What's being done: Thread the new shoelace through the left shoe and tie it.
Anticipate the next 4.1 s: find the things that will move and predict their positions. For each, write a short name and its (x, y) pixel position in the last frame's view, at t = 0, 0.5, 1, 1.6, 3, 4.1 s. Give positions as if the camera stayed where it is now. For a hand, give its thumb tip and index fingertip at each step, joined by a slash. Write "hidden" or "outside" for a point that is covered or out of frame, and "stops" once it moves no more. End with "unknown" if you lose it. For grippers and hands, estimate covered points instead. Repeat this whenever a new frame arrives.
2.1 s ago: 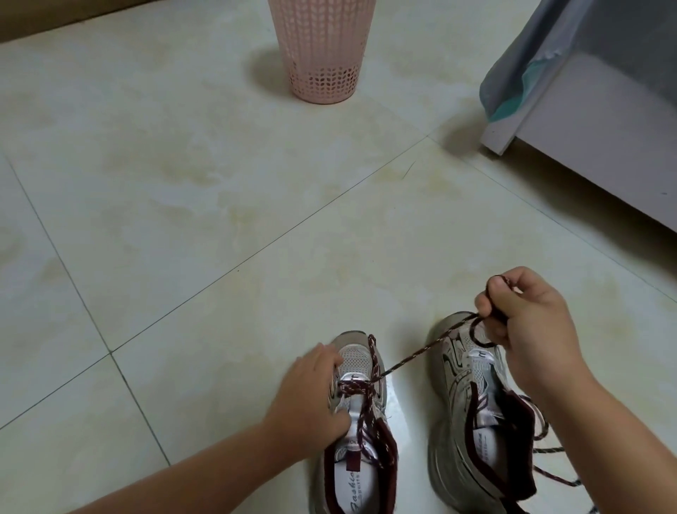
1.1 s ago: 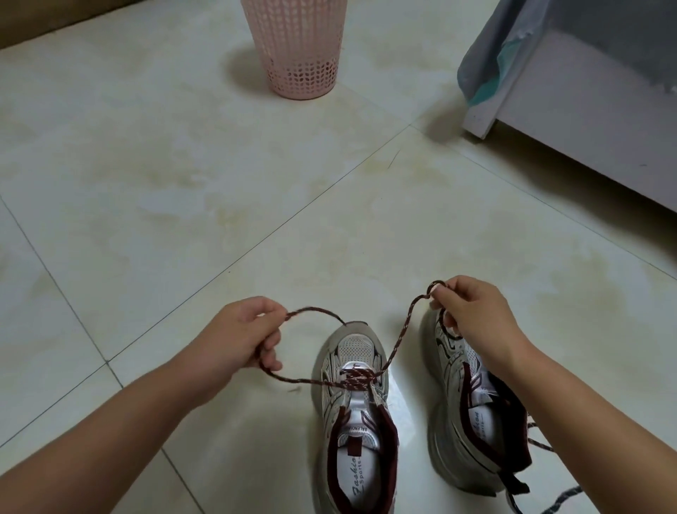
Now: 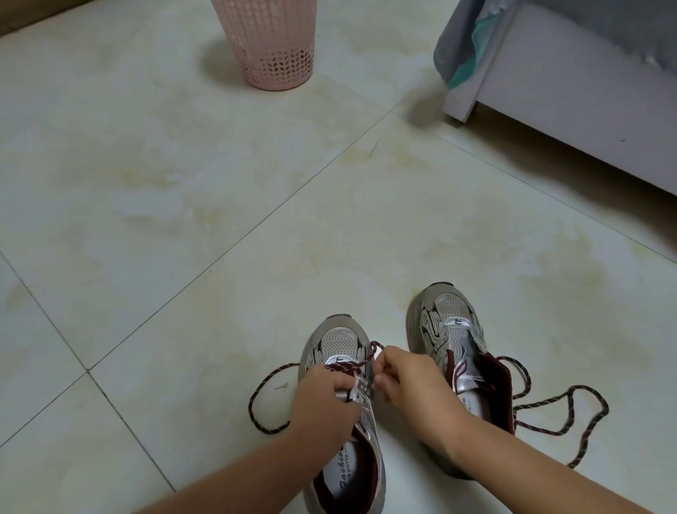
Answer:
left hand: (361, 408)/(365, 403) (356, 401)/(363, 387) (348, 375)/(350, 382) (316, 361)/(305, 362) (344, 378)/(334, 373) (305, 391)/(304, 380)
right hand: (382, 375)/(375, 381) (365, 368)/(360, 375) (357, 383)/(362, 388) (365, 412)/(378, 401) (367, 409)/(379, 401) (386, 326)/(384, 348)

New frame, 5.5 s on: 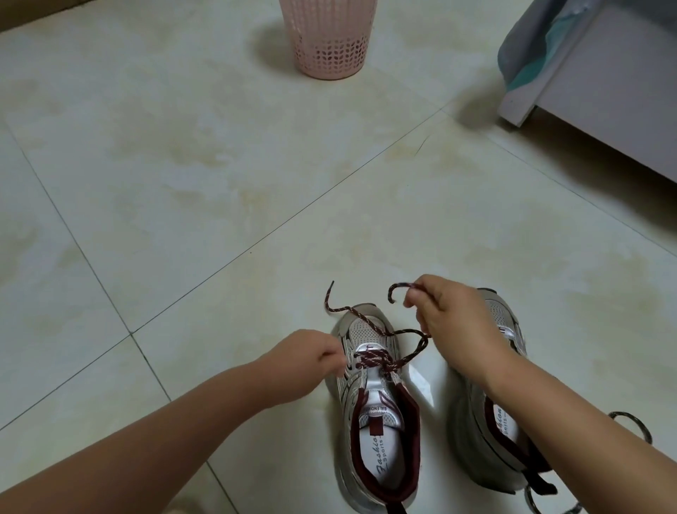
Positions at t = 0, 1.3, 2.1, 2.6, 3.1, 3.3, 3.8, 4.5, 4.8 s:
gray sneaker with maroon lining: (374, 409) (372, 409) (378, 408) (377, 401) (376, 398) (377, 398) stops
maroon patterned shoelace: (379, 359) (365, 355) (365, 355) (376, 355) (380, 355) (396, 352) (404, 335) (383, 349) (380, 350)
left hand: (344, 352)/(342, 367) (355, 360)/(344, 374) (365, 384)/(353, 369) (359, 376)/(351, 365) (353, 377)/(346, 369) (387, 373)/(375, 374) (405, 368)/(390, 369) (277, 280)/(277, 298) (289, 329)/(287, 343)
right hand: (407, 285)/(405, 307) (362, 391)/(362, 379) (382, 366)/(372, 356) (422, 295)/(428, 301) (518, 239)/(515, 245) (481, 239)/(480, 249) (507, 199)/(507, 196) (466, 287)/(455, 281) (439, 330)/(430, 332)

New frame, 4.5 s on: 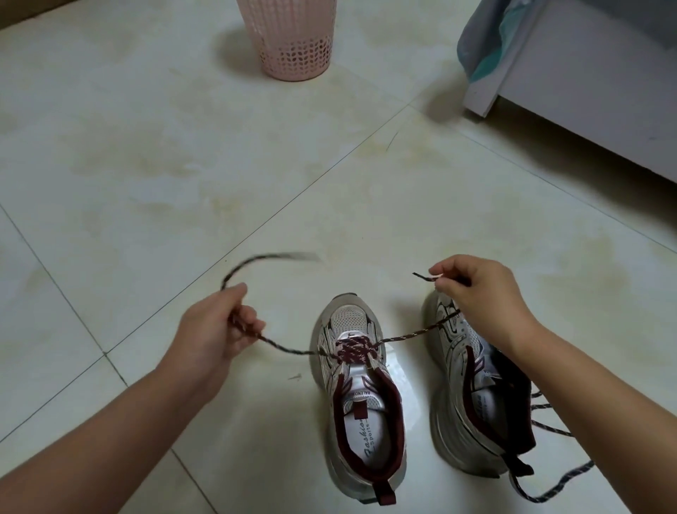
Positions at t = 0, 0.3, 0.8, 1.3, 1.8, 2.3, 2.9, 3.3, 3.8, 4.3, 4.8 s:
maroon patterned shoelace: (358, 348) (358, 349) (364, 346) (361, 346) (359, 347) (361, 346) (350, 351) (346, 353) (358, 358) (331, 361) (335, 352)
left hand: (246, 287)/(245, 306) (266, 335)/(265, 349) (388, 364)/(371, 369) (375, 376)/(376, 368) (373, 371)/(370, 365) (365, 358)/(373, 354) (336, 356)/(330, 362) (338, 319)/(332, 331) (316, 349)/(323, 361) (265, 353)/(246, 356) (337, 257)/(344, 258)
right hand: (437, 279)/(425, 274) (414, 324)/(405, 327) (400, 347)/(396, 350) (386, 357)/(383, 366) (383, 350)/(380, 351) (378, 360)/(375, 365) (371, 385)/(379, 380) (365, 376)/(386, 376) (371, 373)/(388, 365) (378, 380)/(391, 373) (346, 307)/(341, 327)

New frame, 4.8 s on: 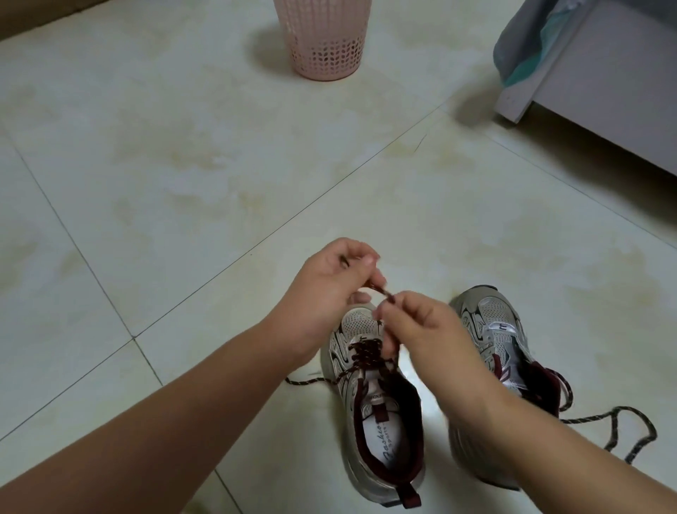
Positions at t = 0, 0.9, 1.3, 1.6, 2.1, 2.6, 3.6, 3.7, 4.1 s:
left hand: (372, 256)/(380, 258) (337, 310)/(340, 320) (358, 307)/(362, 325) (349, 347)/(342, 369) (344, 371)/(342, 365) (350, 370)/(352, 373) (365, 397)/(358, 362) (361, 391)/(350, 368) (361, 378)/(352, 367)
right hand: (378, 306)/(373, 326) (386, 315)/(389, 337) (369, 308)/(369, 324) (414, 279)/(409, 300) (360, 377)/(379, 392) (359, 389)/(356, 390) (369, 357)/(368, 366) (373, 353)/(375, 359) (421, 303)/(423, 322)

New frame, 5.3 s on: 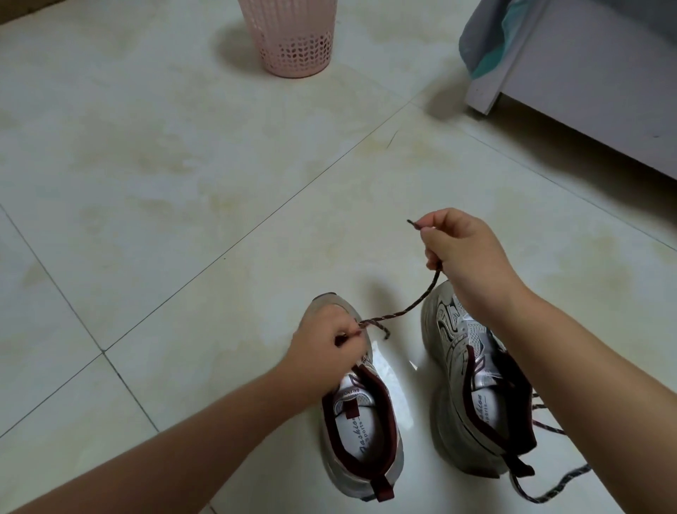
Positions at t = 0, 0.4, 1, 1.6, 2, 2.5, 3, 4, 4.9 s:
maroon patterned shoelace: (370, 322) (341, 352) (346, 346) (347, 347) (347, 348) (350, 350) (342, 359) (338, 345) (336, 347)
left hand: (365, 337)/(356, 350) (261, 321)/(254, 331) (373, 364)/(359, 365) (359, 377)/(357, 362) (364, 373)/(363, 370) (353, 370)/(353, 377) (329, 314)/(312, 326) (357, 312)/(359, 317) (325, 325)/(316, 327)
right hand: (425, 233)/(417, 230) (388, 338)/(380, 344) (381, 362)/(375, 366) (368, 354)/(368, 355) (367, 359)/(368, 358) (368, 377)/(385, 369) (372, 386)/(390, 395) (328, 349)/(331, 326) (338, 336)/(350, 349)

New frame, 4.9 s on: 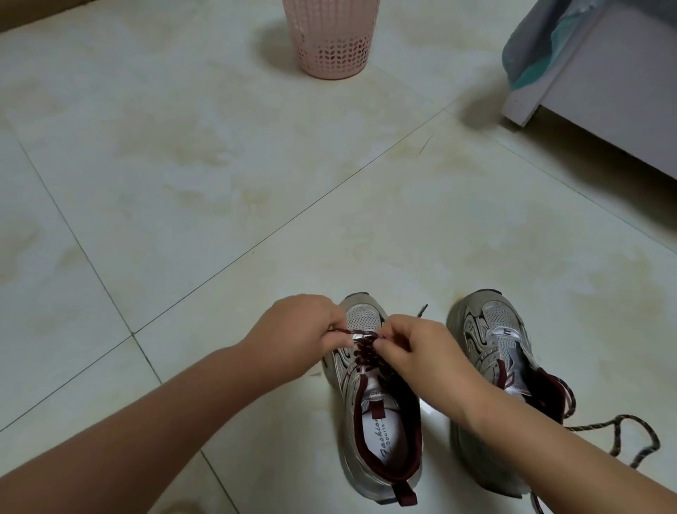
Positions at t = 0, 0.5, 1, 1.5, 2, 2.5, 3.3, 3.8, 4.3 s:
gray sneaker with maroon lining: (374, 395) (366, 399) (365, 398) (367, 398) (370, 398) (366, 398) (373, 389) (379, 390) (387, 388)
maroon patterned shoelace: (367, 350) (365, 349) (366, 350) (365, 349) (367, 349) (359, 350) (379, 347) (395, 339) (388, 349)
left hand: (358, 326)/(347, 328) (331, 356)/(332, 355) (335, 373)/(339, 382) (348, 366)/(343, 372) (357, 364)/(350, 373) (366, 392)/(349, 368) (354, 376)/(342, 373) (395, 364)/(374, 371) (383, 326)/(374, 348)
right hand: (369, 338)/(382, 352) (359, 357)/(378, 371) (353, 386)/(363, 390) (359, 386)/(367, 392) (374, 375)/(363, 381) (370, 361)/(368, 374) (471, 267)/(482, 274) (424, 290)/(410, 279) (436, 290)/(431, 283)

